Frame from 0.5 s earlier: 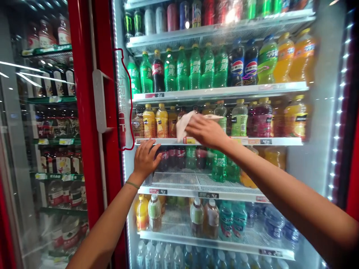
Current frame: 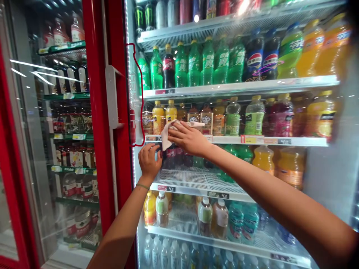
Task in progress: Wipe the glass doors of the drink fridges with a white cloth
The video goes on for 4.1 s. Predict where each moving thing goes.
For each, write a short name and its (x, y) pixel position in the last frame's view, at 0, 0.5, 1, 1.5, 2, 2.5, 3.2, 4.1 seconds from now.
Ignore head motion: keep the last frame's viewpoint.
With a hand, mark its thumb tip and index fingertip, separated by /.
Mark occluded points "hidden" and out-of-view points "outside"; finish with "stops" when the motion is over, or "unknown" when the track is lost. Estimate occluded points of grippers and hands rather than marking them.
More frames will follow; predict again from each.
white cloth: (171, 132) (160, 117) (137, 131) (140, 128) (143, 135) (147, 148) (172, 142) (201, 145)
left hand: (159, 152)/(159, 147) (153, 154)/(155, 151) (146, 168)/(145, 162) (144, 181)/(142, 171) (147, 194)/(143, 181) (152, 197)/(144, 180) (157, 193)/(145, 177) (182, 185)/(172, 169)
right hand: (178, 137)/(170, 133) (160, 129)/(153, 125) (144, 133)/(135, 134) (139, 141)/(135, 140) (143, 147)/(137, 145) (146, 156)/(141, 155) (169, 155)/(161, 152) (200, 155)/(191, 151)

